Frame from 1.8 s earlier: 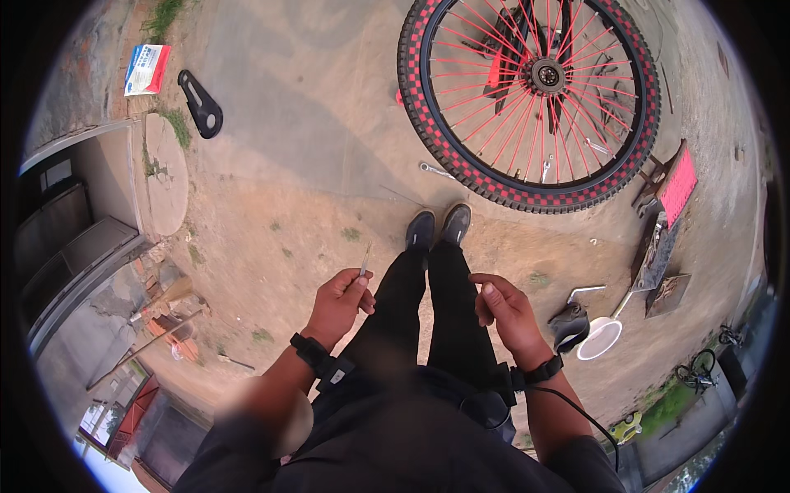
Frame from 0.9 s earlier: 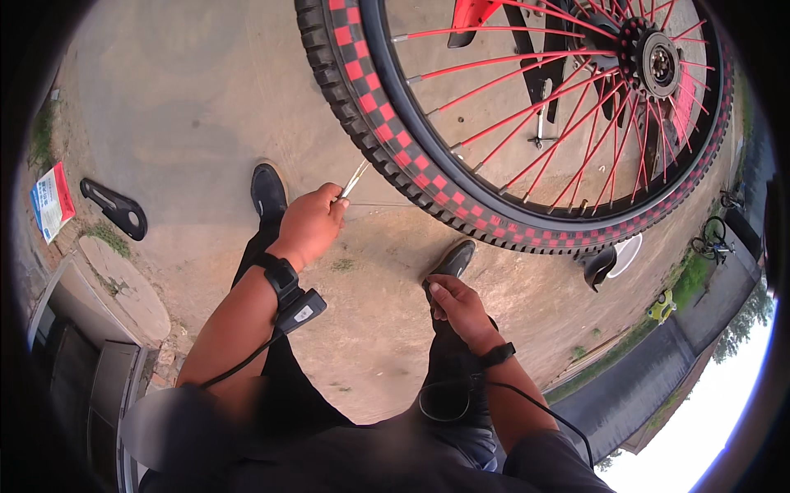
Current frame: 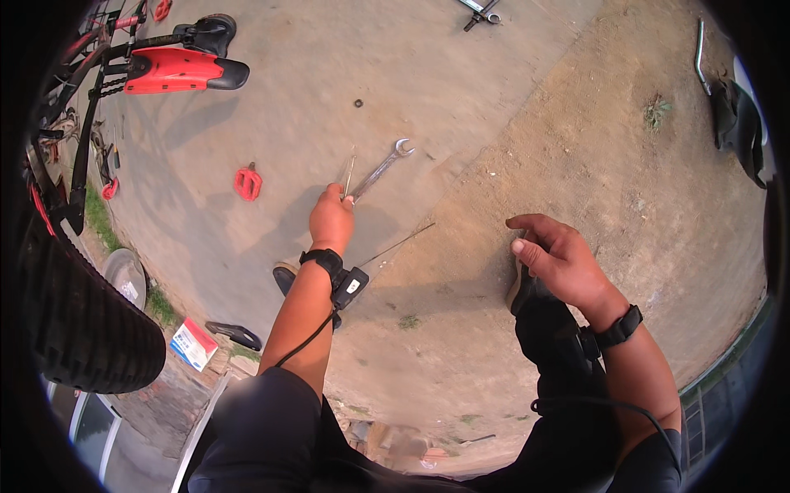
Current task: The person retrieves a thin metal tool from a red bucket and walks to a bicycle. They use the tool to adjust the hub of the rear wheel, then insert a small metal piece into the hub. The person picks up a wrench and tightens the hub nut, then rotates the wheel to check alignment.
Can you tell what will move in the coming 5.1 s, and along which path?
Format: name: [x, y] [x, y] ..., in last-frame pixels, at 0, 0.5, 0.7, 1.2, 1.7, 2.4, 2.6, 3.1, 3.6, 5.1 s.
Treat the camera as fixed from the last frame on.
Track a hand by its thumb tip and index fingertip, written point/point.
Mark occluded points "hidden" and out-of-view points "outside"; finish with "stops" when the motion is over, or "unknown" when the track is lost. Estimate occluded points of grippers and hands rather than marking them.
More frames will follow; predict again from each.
thin metal tweezers: [349, 175] [354, 175] [355, 175] [356, 173] [400, 206] [407, 354] [410, 355] [468, 229] [412, 142] [412, 142]
right hand: [515, 246]/[510, 229] [504, 242]/[500, 224] [506, 244]/[502, 225] [509, 245]/[505, 225] [472, 235]/[478, 214] outside/[426, 488] outside outside unknown

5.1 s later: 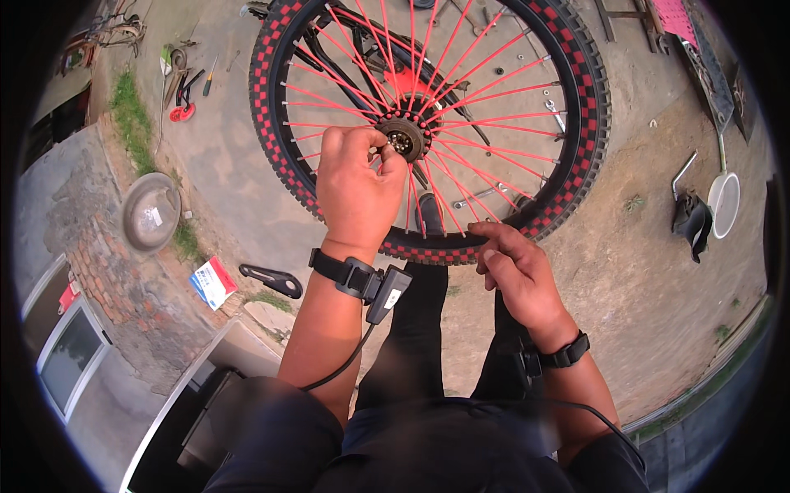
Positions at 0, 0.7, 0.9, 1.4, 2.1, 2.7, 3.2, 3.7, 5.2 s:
left hand: [384, 151]/[379, 141] [389, 146]/[371, 140] [390, 142]/[371, 138] [389, 141]/[371, 140] [389, 145]/[370, 138] [360, 189]/[345, 175] [348, 266]/[336, 253] [405, 297]/[393, 285] [560, 283]/[551, 279]
right hand: [489, 252]/[474, 228] [489, 257]/[478, 234] [488, 256]/[477, 234] [488, 252]/[476, 229] [490, 254]/[479, 232] [518, 253]/[507, 231] [598, 264]/[585, 242] [624, 270]/[618, 257] [594, 160]/[591, 166]

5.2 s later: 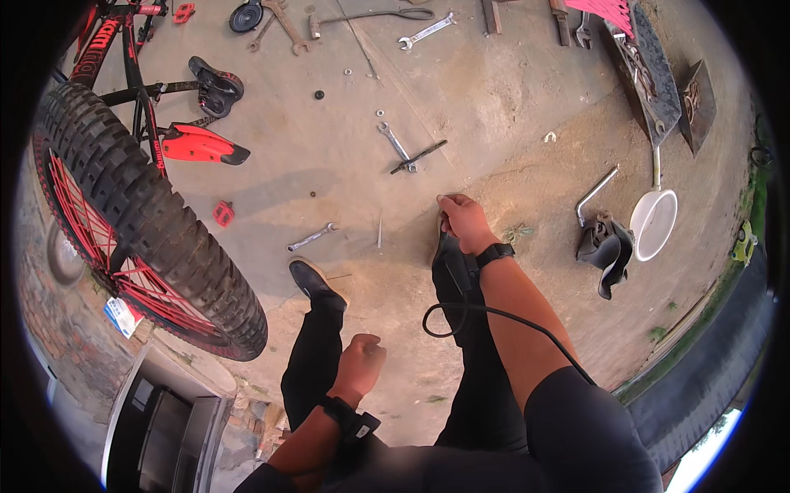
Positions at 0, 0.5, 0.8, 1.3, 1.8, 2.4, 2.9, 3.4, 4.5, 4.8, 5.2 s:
dark threaded axle rod: [418, 157] [418, 157] [423, 154] [426, 260] [150, 460] [97, 444] hidden hidden hidden hidden hidden
left hand: [380, 350]/[374, 342] [358, 327]/[354, 324] [357, 321]/[354, 318] [368, 373]/[367, 361] [243, 452]/[251, 439] [182, 436]/[184, 424] [165, 420]/[167, 411] [146, 409]/[147, 398] [131, 398]/[128, 386] [116, 387]/[109, 377] [100, 368]/[94, 362]
right hand: [438, 199]/[437, 204] [391, 173]/[390, 179] [394, 170]/[393, 176] [419, 291]/[418, 297] [245, 464]/[250, 457] [192, 451]/[196, 442] [220, 427]/[224, 401] [211, 318]/[239, 276] [231, 275]/[260, 233] [229, 249]/[271, 204] [256, 256]/[288, 208]

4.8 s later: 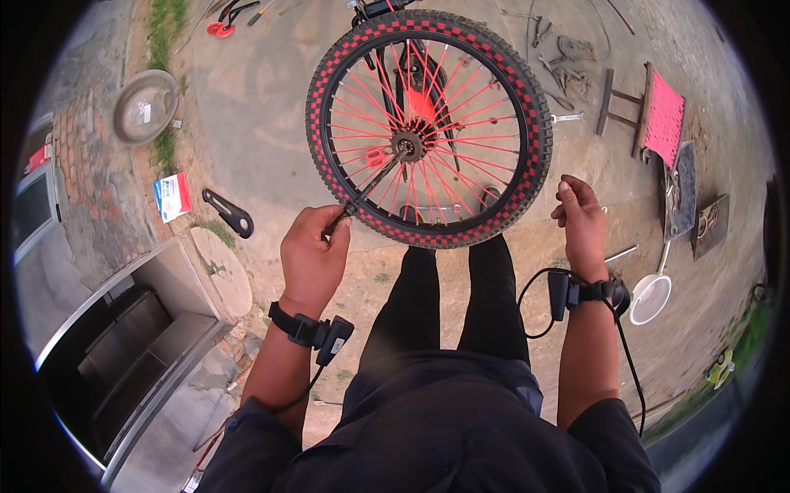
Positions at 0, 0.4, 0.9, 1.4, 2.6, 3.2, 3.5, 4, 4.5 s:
dark threaded axle rod: [369, 189] [373, 173] [379, 167] [384, 165] [392, 159] stops
left hand: [344, 221]/[339, 211] [352, 197]/[348, 189] [362, 187]/[357, 182] [371, 183]/[367, 177] [387, 169]/[384, 163] [380, 179]/[377, 173] stops

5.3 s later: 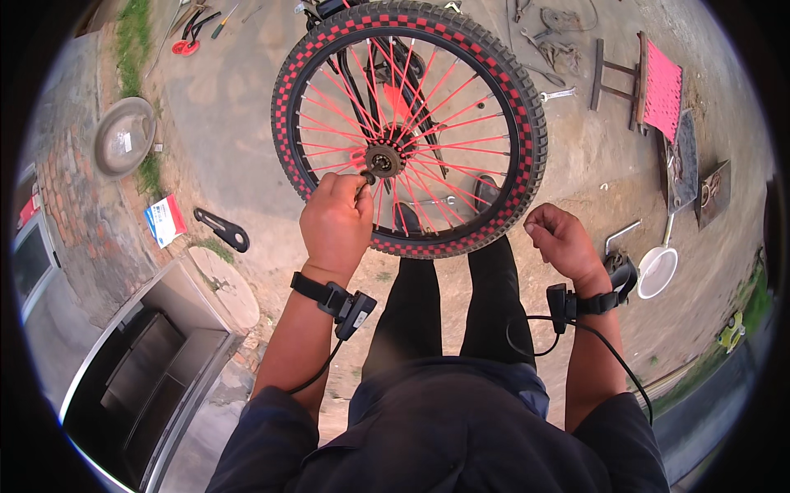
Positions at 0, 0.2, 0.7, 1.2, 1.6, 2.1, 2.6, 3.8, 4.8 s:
left hand: [366, 189]/[361, 184] [365, 189]/[360, 184] [369, 188]/[364, 182] [378, 179]/[374, 172] [381, 175]/[368, 175] stops
right hand: [528, 225]/[529, 225] [529, 235]/[528, 232] [528, 234]/[528, 231] [530, 234]/[530, 232] [536, 228]/[536, 228] [550, 209]/[548, 211] [554, 201]/[550, 194] [552, 192]/[550, 185] [549, 174]/[550, 165]

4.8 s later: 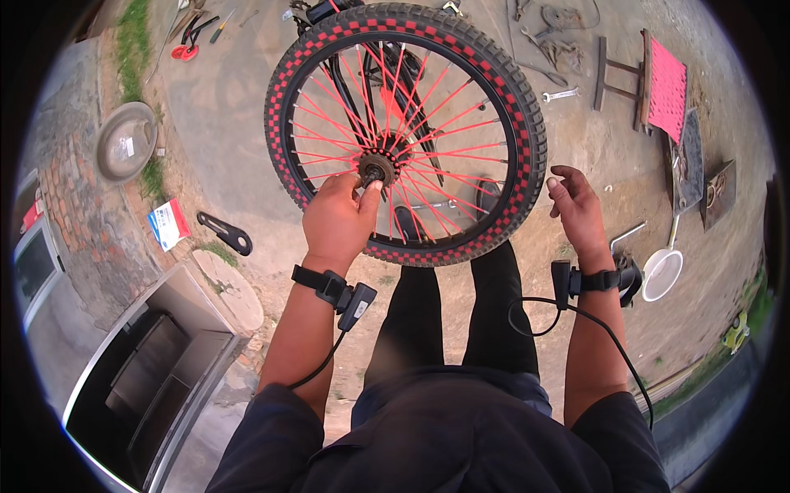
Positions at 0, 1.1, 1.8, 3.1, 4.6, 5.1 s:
bicycle wheel with red spokes and checkered tire: [401, 139] [404, 140] [399, 164] [724, 166] outside outside
dark threaded axle rod: [369, 180] [386, 178] [383, 225] [703, 292] [697, 70] [682, 59]
left hand: [371, 184]/[358, 183] [289, 169]/[302, 173] [272, 201]/[286, 202] [530, 188]/[506, 160] [419, 247]/[412, 177] [434, 324]/[426, 239]
right hand: [549, 180]/[551, 170] [578, 136]/[541, 141] [611, 179]/[566, 171] unknown

